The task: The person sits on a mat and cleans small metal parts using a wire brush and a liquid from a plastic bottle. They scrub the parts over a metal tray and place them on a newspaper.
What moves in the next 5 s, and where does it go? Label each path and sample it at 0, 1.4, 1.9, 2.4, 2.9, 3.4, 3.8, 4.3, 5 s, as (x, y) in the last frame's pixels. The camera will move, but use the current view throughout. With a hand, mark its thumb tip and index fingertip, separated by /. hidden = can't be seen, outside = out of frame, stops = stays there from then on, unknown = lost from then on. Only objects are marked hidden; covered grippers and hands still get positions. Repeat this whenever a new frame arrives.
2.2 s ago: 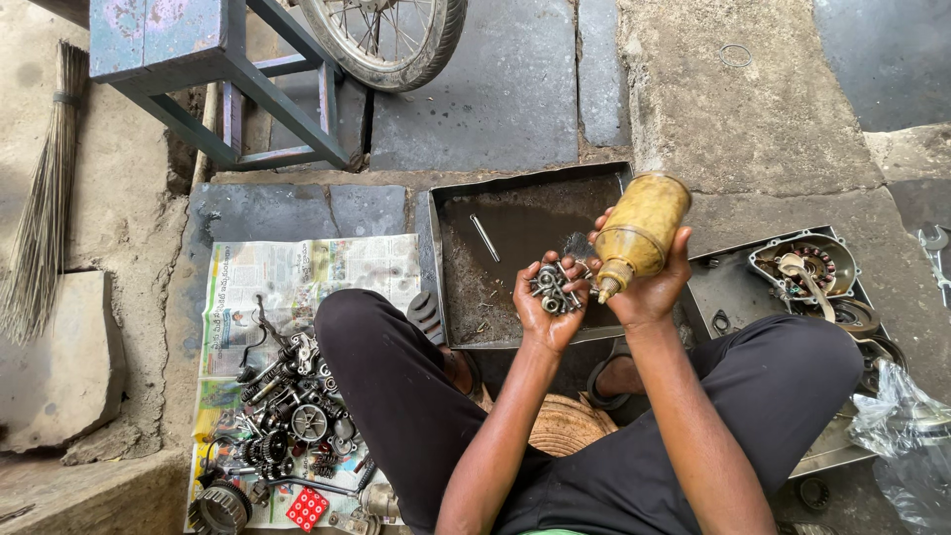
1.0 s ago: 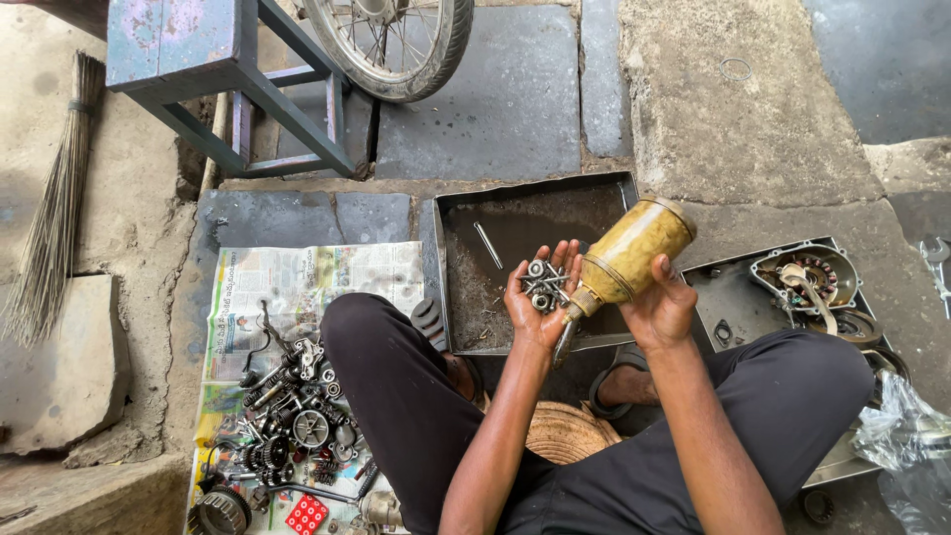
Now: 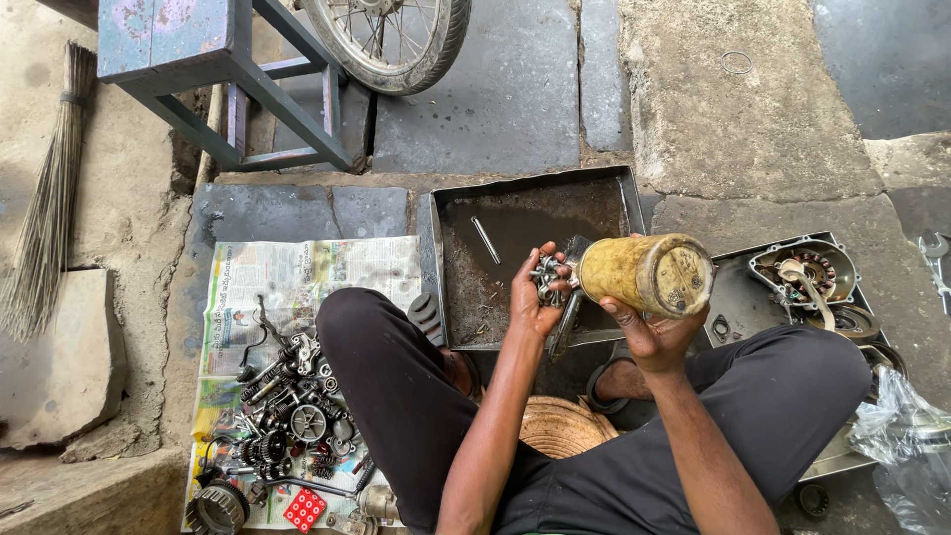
yellow plastic squeeze bottle: (643, 273) (641, 271) (639, 271) (636, 279) (641, 276) (646, 272) (650, 266) (611, 256) (631, 234)
handful of bolts and nuts: (550, 279) (533, 272) (538, 278) (543, 275) (548, 280) (552, 275) (534, 278) (533, 281) (580, 307)
left hand: (532, 248)/(551, 247) (514, 255)/(533, 244) (520, 246)/(538, 259) (528, 243)/(543, 246) (538, 250)/(563, 237) (536, 246)/(559, 245) (522, 246)/(531, 259) (517, 257)/(526, 258) (564, 284)/(582, 276)
right hand: (609, 300)/(653, 253) (613, 298)/(656, 256) (613, 300)/(654, 257) (605, 307)/(653, 263) (613, 305)/(657, 263) (617, 300)/(666, 258) (631, 291)/(673, 248) (648, 263)/(604, 240) (684, 244)/(609, 211)

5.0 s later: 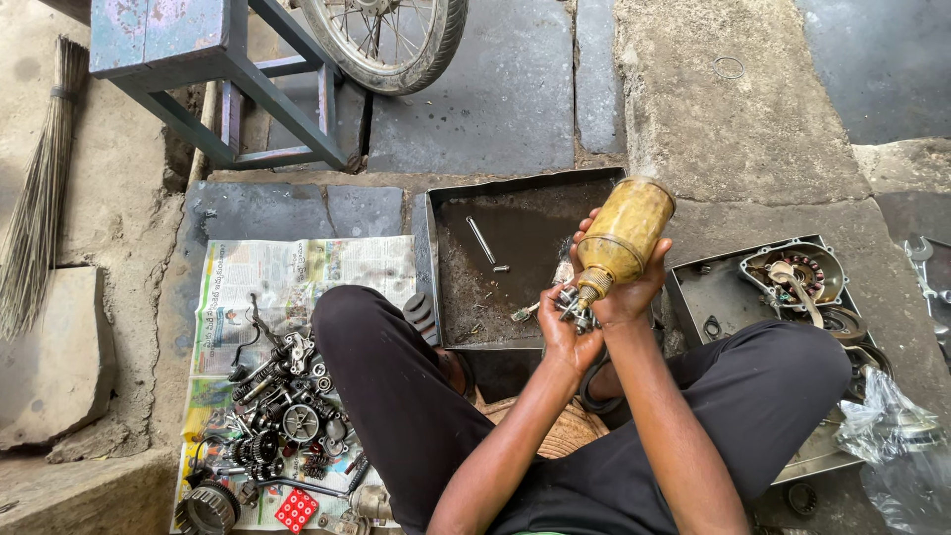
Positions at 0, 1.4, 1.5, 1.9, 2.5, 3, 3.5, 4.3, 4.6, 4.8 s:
yellow plastic squeeze bottle: (624, 235) (627, 266) (625, 268) (619, 266) (624, 271) (623, 267) stops
handful of bolts and nuts: (574, 308) (531, 280) (533, 279) (523, 283) (536, 281) (530, 283) (540, 277) (531, 280) (544, 282) (546, 281)
left hand: (557, 284)/(575, 277) (513, 262)/(527, 248) (514, 262)/(528, 248) (502, 271)/(513, 257) (518, 253)/(544, 249) (518, 248)/(532, 254) (516, 254)/(544, 233) (521, 255)/(532, 263) (522, 256)/(546, 246) (530, 258)/(553, 252)
right hand: (676, 245)/(602, 211) (605, 299)/(631, 259) (605, 297)/(634, 256) (592, 295)/(629, 250) (594, 299)/(635, 254) (595, 297)/(636, 248) (583, 289)/(637, 249) (596, 289)/(640, 242) stops

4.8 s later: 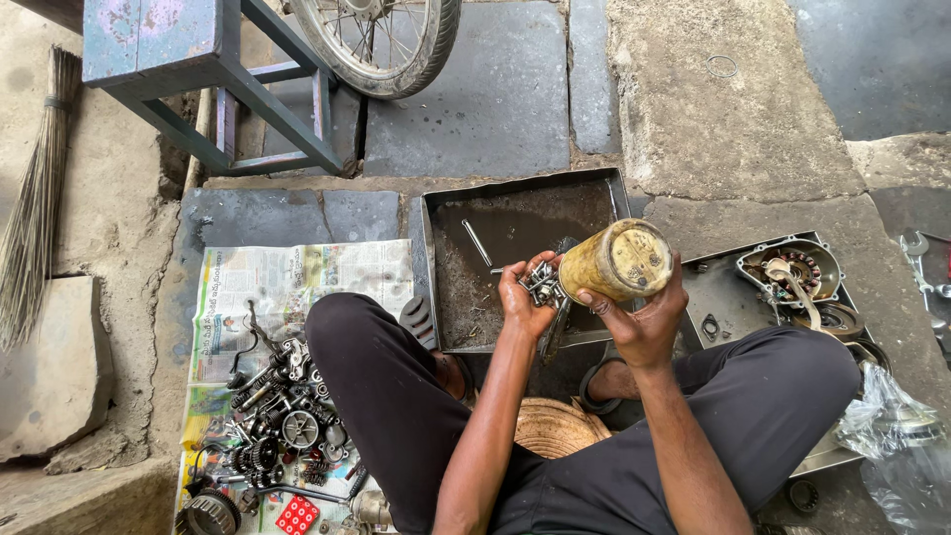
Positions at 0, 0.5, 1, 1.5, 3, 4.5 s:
yellow plastic squeeze bottle: (615, 265) (641, 261) (637, 269) (635, 272) hidden hidden
handful of bolts and nuts: (542, 284) (541, 280) (536, 289) (542, 288) (535, 282) (259, 355)
left hand: (526, 261)/(549, 254) (528, 253)/(552, 244) (530, 258)/(545, 264) (530, 263)/(557, 251) (541, 262)/(544, 276) (251, 323)/(266, 332)
right hand: (587, 290)/(630, 245) (611, 287)/(657, 246) (609, 296)/(653, 253) (604, 294)/(656, 254) (628, 265)/(631, 264) unknown

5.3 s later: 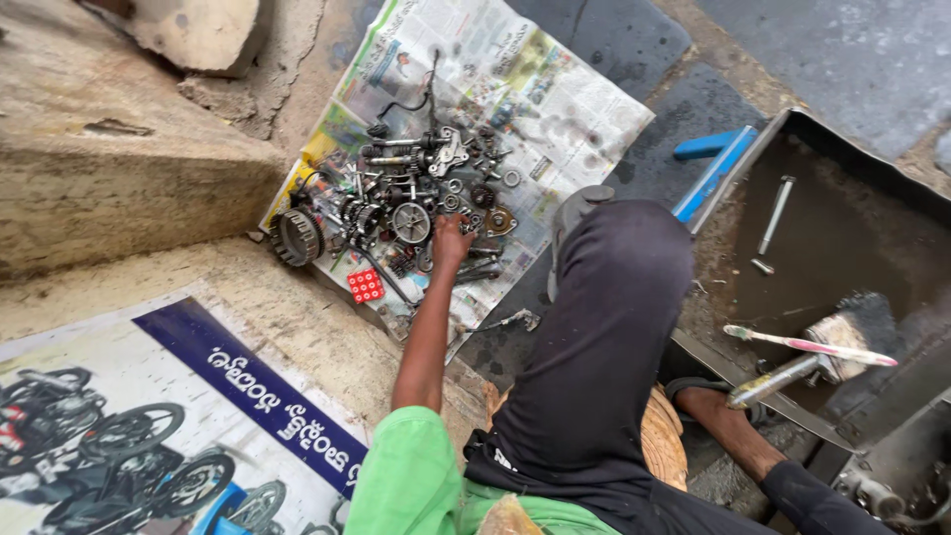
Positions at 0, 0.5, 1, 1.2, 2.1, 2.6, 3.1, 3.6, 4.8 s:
long thin bolt: outside outside (856, 404) (946, 426) (871, 320) (911, 314) hidden hidden (817, 341)
left hand: (480, 229)/(468, 211) (769, 98)/(799, 95) (732, 259)/(738, 243) (753, 244)/(748, 235) (826, 262)/(837, 293) (869, 278)/(880, 293) (857, 254)/(798, 285) (850, 268)/(861, 299) (836, 307)/(849, 302)

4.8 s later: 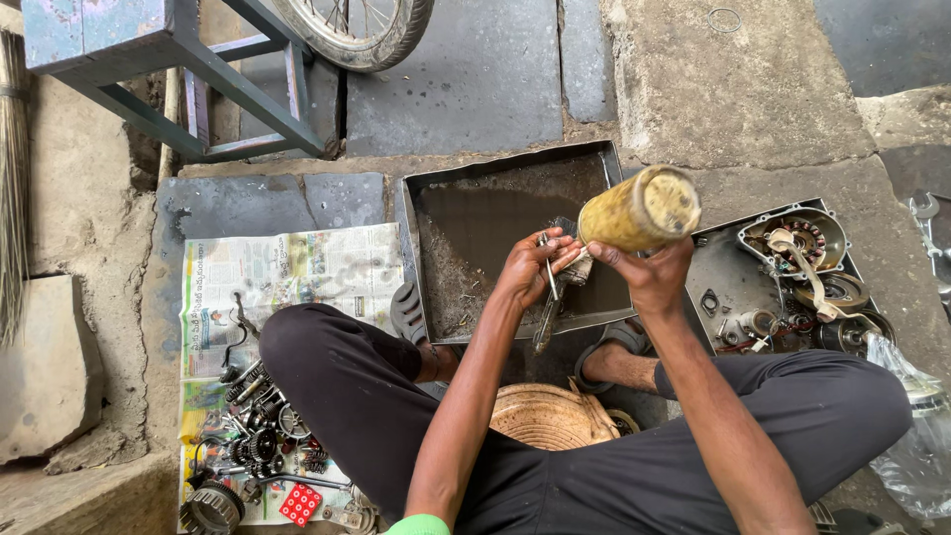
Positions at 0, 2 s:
left hand: (552, 240)/(559, 231) (307, 347)/(294, 347)

